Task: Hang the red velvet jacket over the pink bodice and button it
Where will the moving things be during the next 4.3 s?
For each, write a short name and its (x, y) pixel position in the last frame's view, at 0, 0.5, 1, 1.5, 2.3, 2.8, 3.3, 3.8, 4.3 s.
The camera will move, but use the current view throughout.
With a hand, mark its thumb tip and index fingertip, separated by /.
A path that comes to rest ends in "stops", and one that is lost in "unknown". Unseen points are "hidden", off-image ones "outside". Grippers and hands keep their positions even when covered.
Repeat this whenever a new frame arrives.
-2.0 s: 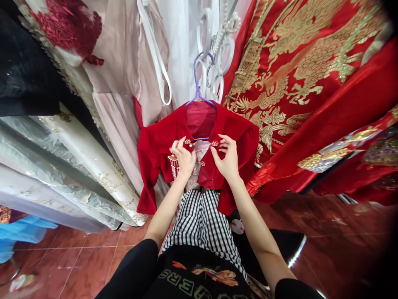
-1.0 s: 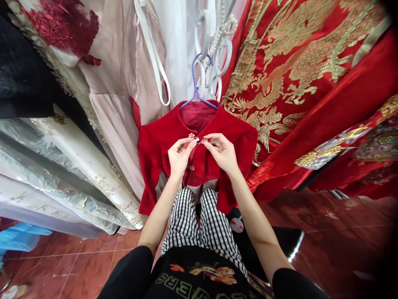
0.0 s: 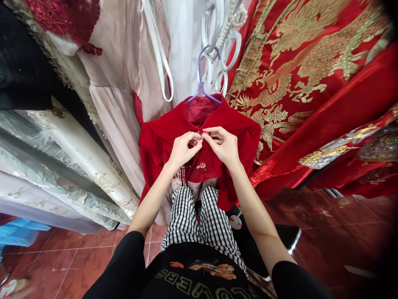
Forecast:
left hand: (202, 141)/(204, 140) (202, 139)/(202, 139) (202, 146)/(207, 145) (181, 153)/(176, 155) (178, 154)/(176, 152) (177, 153)/(176, 149) (180, 155)/(179, 151) stops
right hand: (203, 135)/(203, 131) (204, 135)/(203, 129) (227, 153)/(225, 156) (208, 175)/(213, 171) (186, 155)/(183, 151) (184, 152)/(181, 148) stops

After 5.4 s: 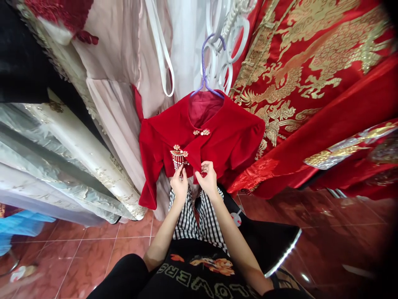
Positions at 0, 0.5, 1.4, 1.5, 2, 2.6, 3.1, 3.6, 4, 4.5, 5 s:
left hand: (185, 170)/(184, 165) (189, 165)/(185, 169) (187, 175)/(186, 172) (186, 175)/(185, 171) (186, 175)/(186, 171) (190, 177)/(188, 173) (191, 176)/(186, 174) (148, 170)/(152, 172) (189, 175)/(190, 168) (190, 173)/(188, 171) (189, 174)/(188, 176)
right hand: (197, 171)/(201, 165) (198, 181)/(205, 173) (196, 178)/(188, 171) (195, 177)/(189, 169) (192, 176)/(188, 170) (191, 174)/(186, 169) (191, 175)/(186, 167) (230, 166)/(229, 166) (195, 171)/(196, 165) (193, 174)/(194, 170) (193, 175)/(193, 172)

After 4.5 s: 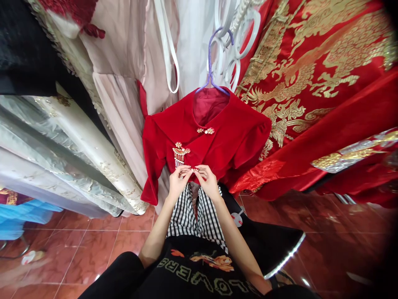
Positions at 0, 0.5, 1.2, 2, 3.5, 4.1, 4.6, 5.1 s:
red velvet jacket: (205, 143) (206, 143) (206, 143) (208, 145) (198, 138) (166, 148) (179, 186) (196, 234)
pink embroidered bodice: (194, 189) (194, 189) (194, 189) (194, 189) (194, 189) (209, 164) (201, 166) (206, 168)
left hand: (192, 171)/(191, 168) (192, 172)/(190, 174) (185, 148)/(184, 147) (209, 131)/(207, 127) (182, 108)/(180, 100) (155, 87)/(155, 96) unknown
right hand: (195, 172)/(196, 168) (195, 173)/(195, 170) (198, 175)/(199, 172) (203, 181)/(203, 180) (219, 129)/(237, 121) (237, 106)/(232, 113) (241, 105)/(232, 109) (238, 105)/(231, 109)

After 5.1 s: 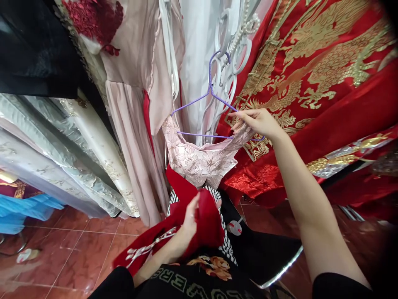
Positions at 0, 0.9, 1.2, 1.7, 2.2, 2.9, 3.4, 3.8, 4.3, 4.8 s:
pink embroidered bodice: (202, 162) (202, 160) (202, 160) (201, 155) (204, 169) (210, 161) (211, 160) (207, 161) (201, 160) (198, 160)
right hand: (234, 112)/(228, 116) (240, 116)/(239, 115) (243, 121)/(240, 121) (259, 116)/(248, 122) (264, 143)/(254, 145) (289, 134)/(277, 136) (284, 120)/(271, 126) (242, 112)/(241, 119) (242, 111)/(246, 119) (237, 111)/(240, 119)

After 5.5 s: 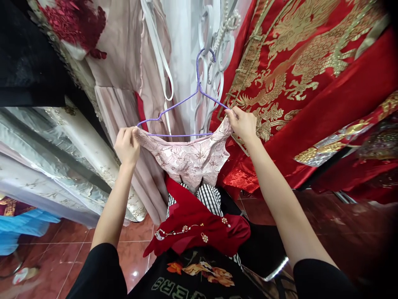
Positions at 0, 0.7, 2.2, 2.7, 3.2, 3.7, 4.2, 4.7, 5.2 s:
red velvet jacket: (198, 224) (198, 224) hidden (256, 159) (223, 139) (210, 130) (211, 129) (204, 121) (201, 123)
left hand: (134, 129)/(137, 130) (191, 146)/(180, 129) (205, 120)/(192, 92) (197, 111)/(194, 104) (203, 102)/(200, 117) (199, 90)/(196, 109) (199, 100)/(193, 104) (160, 108)/(161, 100) (137, 126)/(138, 121)

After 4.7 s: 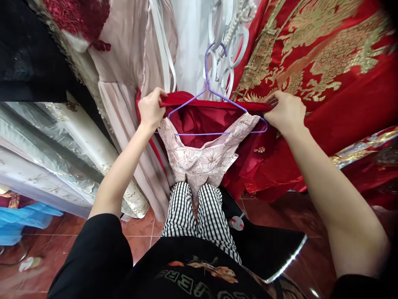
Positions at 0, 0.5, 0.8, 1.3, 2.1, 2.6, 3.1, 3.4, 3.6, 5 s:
red velvet jacket: (211, 121) (209, 123) (213, 122) (210, 123) (210, 148) (208, 144) (209, 145) (209, 147) stops
left hand: (165, 106)/(167, 97) (141, 124)/(142, 119) (158, 132)/(154, 121) (165, 101)/(160, 102) (173, 121)/(166, 124) (175, 189)/(172, 192) (168, 167)/(171, 168) (166, 173)/(168, 174) (173, 187)/(174, 189) (201, 138)/(196, 136)
right hand: (270, 113)/(265, 103) (277, 115)/(272, 105) (260, 127)/(268, 120) (256, 116)/(252, 120) (243, 120)/(245, 118) (223, 184)/(221, 187) unknown

